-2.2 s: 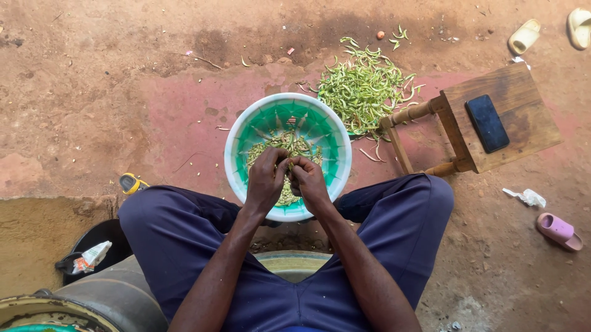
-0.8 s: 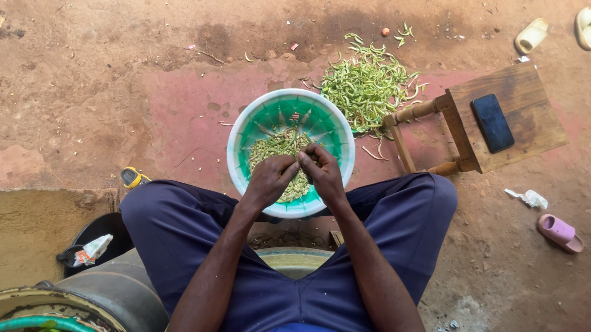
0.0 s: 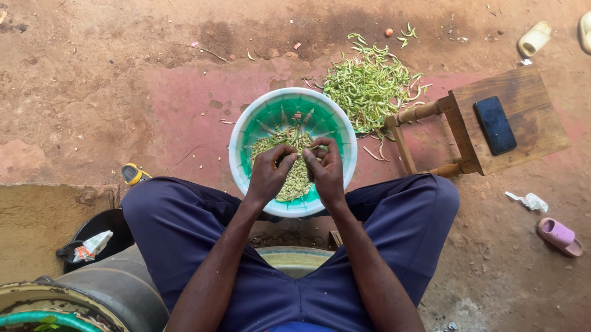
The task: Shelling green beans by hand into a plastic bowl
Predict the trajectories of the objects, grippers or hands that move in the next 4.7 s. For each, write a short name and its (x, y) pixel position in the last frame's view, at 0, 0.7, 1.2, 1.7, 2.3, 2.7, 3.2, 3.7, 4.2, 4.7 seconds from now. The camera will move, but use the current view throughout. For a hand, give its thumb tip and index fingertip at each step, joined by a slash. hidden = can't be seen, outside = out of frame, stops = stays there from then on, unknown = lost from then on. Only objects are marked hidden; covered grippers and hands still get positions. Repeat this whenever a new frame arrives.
left hand: (294, 152)/(299, 155) (294, 159)/(298, 161) (298, 161)/(300, 159) (298, 161)/(300, 157) (286, 155)/(287, 157) (284, 174)/(284, 158) (269, 150)/(268, 142) (279, 160)/(271, 143) (280, 165)/(278, 157) (280, 167)/(279, 161)
right hand: (307, 150)/(311, 146) (300, 155)/(296, 156) (300, 155)/(300, 151) (303, 154)/(303, 145) (299, 165)/(298, 144) (286, 178)/(286, 171) (319, 156)/(315, 146) (310, 162)/(324, 145) (284, 173)/(291, 156) (294, 164)/(293, 151)

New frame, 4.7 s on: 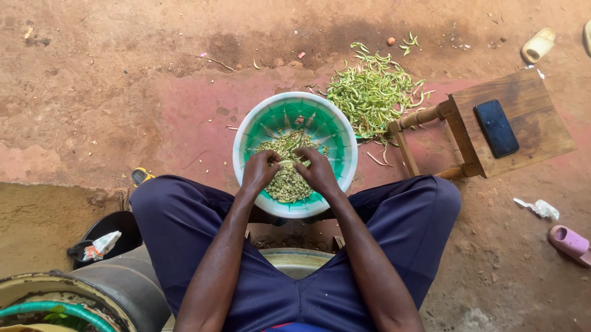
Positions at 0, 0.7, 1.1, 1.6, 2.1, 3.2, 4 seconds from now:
left hand: (281, 168)/(280, 162) (286, 159)/(288, 158) (289, 159)/(288, 163) (290, 159)/(290, 165) (289, 159)/(291, 166) (290, 155)/(291, 163) (280, 152)/(284, 159)
right hand: (294, 165)/(293, 153) (297, 168)/(291, 168) (289, 167)/(285, 176) (292, 169)/(287, 181) (293, 170)/(289, 183) (294, 159)/(288, 167) (292, 166)/(288, 162)

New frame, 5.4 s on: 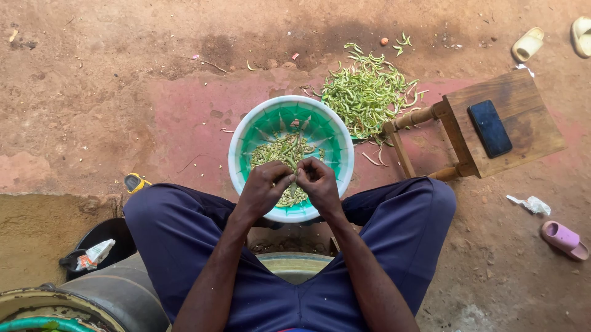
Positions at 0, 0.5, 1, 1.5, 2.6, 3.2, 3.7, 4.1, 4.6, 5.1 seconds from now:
green bean pod: (295, 174) (292, 170) (297, 163) (293, 168) (295, 167) (294, 171) (285, 170) (299, 168) (356, 127) hidden
left hand: (293, 176)/(293, 179) (288, 167)/(287, 178) (294, 166)/(294, 165) (289, 165)/(292, 172) (288, 161)/(289, 160) (290, 162)/(292, 164) (279, 156)/(280, 158) (285, 155)/(290, 156) (261, 144)/(263, 141) (280, 164)/(268, 153)
right hand: (299, 169)/(297, 170) (294, 167)/(292, 167) (299, 164)/(296, 166) (295, 167)/(295, 170) (298, 167)/(296, 166) (299, 167)/(299, 167) (282, 175)/(285, 167) (282, 176)/(283, 184) (360, 123)/(354, 122) (289, 186)/(303, 173)

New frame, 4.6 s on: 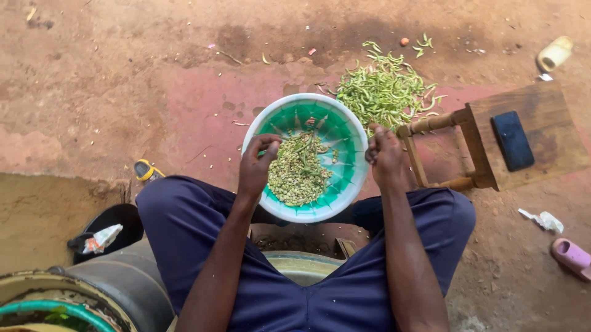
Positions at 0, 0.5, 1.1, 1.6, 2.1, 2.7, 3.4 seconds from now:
small bunch of green bean pods: hidden hidden hidden (308, 172) (299, 177) (315, 160) (295, 158)
left hand: (277, 143)/(279, 141) (291, 163)/(280, 151) (286, 152)/(285, 132) (286, 181)/(291, 174) (296, 184)/(292, 170) (284, 167)/(284, 154) (293, 167)/(293, 149)
right hand: (378, 128)/(372, 126) (298, 185)/(314, 173) (302, 146)/(309, 129) (322, 171)/(319, 160) (293, 186)/(299, 163) (316, 155)/(311, 147) (301, 169)/(302, 152)

